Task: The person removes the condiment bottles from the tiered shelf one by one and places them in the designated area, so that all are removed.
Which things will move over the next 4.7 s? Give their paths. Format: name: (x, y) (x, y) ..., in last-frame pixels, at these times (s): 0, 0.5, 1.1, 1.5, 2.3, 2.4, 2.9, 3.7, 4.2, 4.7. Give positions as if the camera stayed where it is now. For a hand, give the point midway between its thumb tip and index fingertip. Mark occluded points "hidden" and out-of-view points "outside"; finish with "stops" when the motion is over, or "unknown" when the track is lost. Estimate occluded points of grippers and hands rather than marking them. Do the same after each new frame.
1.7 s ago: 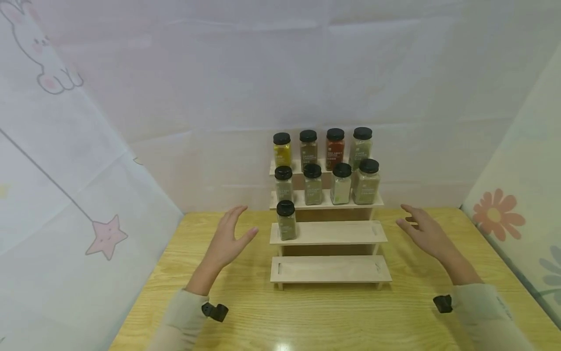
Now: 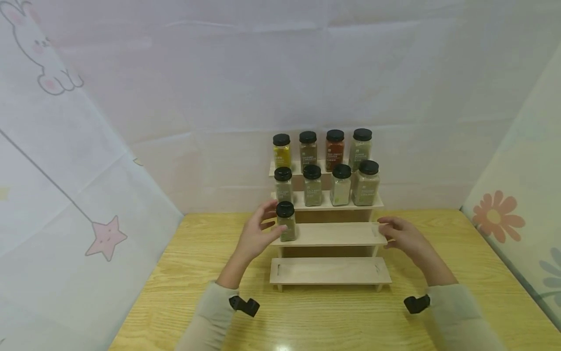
black-lidded jar of olive-brown spice: (287, 221) (286, 221) (286, 222) (283, 222) (253, 225) (251, 225) (249, 228) (252, 231) stops
left hand: (275, 214) (279, 213) (280, 213) (278, 212) (248, 216) (245, 217) (242, 220) (247, 222) stops

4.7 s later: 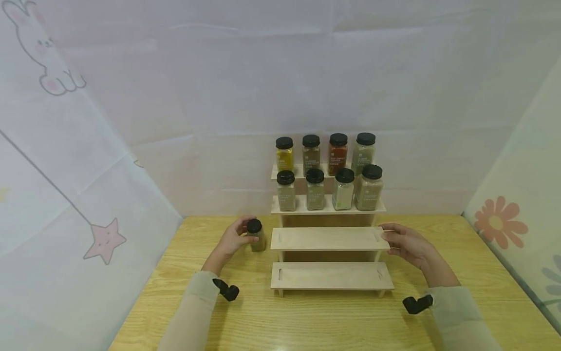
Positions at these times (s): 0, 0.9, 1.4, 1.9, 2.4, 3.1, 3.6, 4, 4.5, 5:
black-lidded jar of beige spice: (287, 191) (287, 191) (287, 191) (287, 191) (286, 190) (287, 190) (278, 192) (258, 193) (239, 204) (229, 211)
left hand: (249, 227) (255, 201) (266, 187) (274, 182) (279, 180) (281, 182) (272, 182) (252, 185) (231, 197) (221, 204)

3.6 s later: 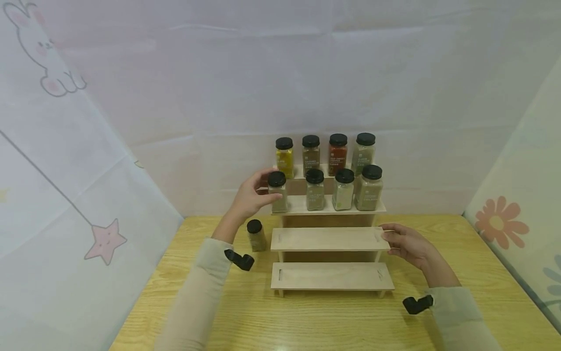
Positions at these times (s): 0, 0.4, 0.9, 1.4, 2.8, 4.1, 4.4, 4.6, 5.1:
black-lidded jar of beige spice: (278, 192) (258, 193) (239, 204) (229, 211) (230, 229) (233, 236) stops
left hand: (272, 182) (252, 185) (231, 197) (221, 204) (222, 222) (227, 228) (227, 229) (228, 229) (236, 208)

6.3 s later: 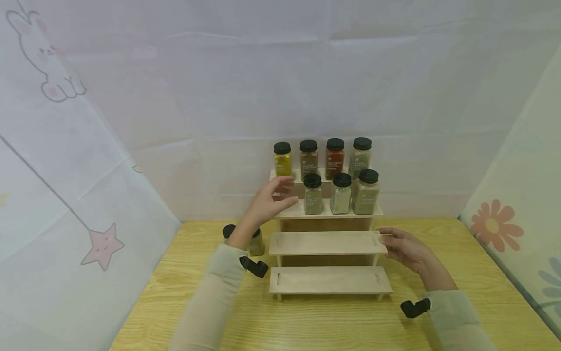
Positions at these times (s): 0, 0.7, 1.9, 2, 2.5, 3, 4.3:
black-lidded jar of grey-green spice: (313, 194) (313, 194) (307, 196) (305, 196) (289, 205) (272, 211) (222, 229)
left hand: (288, 189) (302, 185) (301, 187) (298, 187) (284, 197) (266, 203) (214, 220)

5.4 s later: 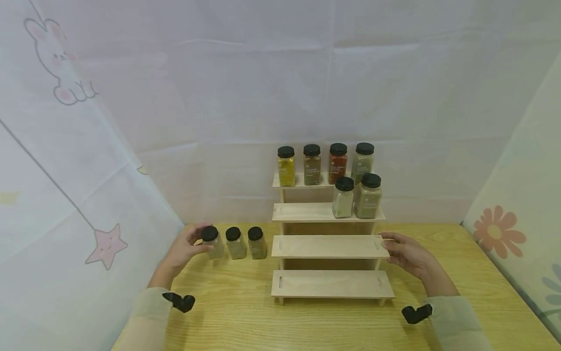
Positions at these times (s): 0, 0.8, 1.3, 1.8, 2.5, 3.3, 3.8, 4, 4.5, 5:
left hand: (205, 236) (208, 237) (206, 237) (213, 213) (251, 201) (284, 196) (307, 192) (315, 193) (327, 191) (334, 189)

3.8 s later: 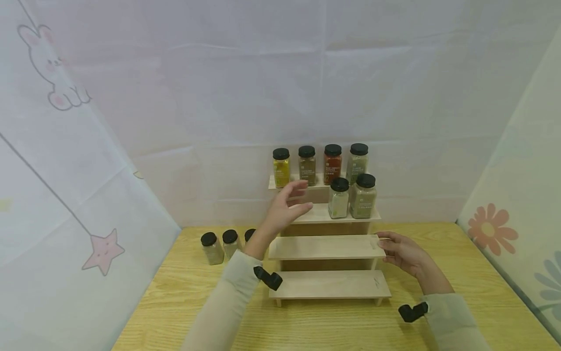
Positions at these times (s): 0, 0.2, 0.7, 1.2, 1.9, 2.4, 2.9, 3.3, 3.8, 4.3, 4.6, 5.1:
black-lidded jar of off-white powder: (338, 198) (338, 198) (338, 198) (338, 198) (339, 198) (334, 199) (310, 202) (291, 207) (265, 216) (255, 227) (251, 233) (249, 245)
left hand: (302, 193) (311, 194) (322, 192) (329, 189) (335, 188) (330, 189) (307, 193) (287, 198) (260, 207) (250, 218) (245, 225) (242, 238)

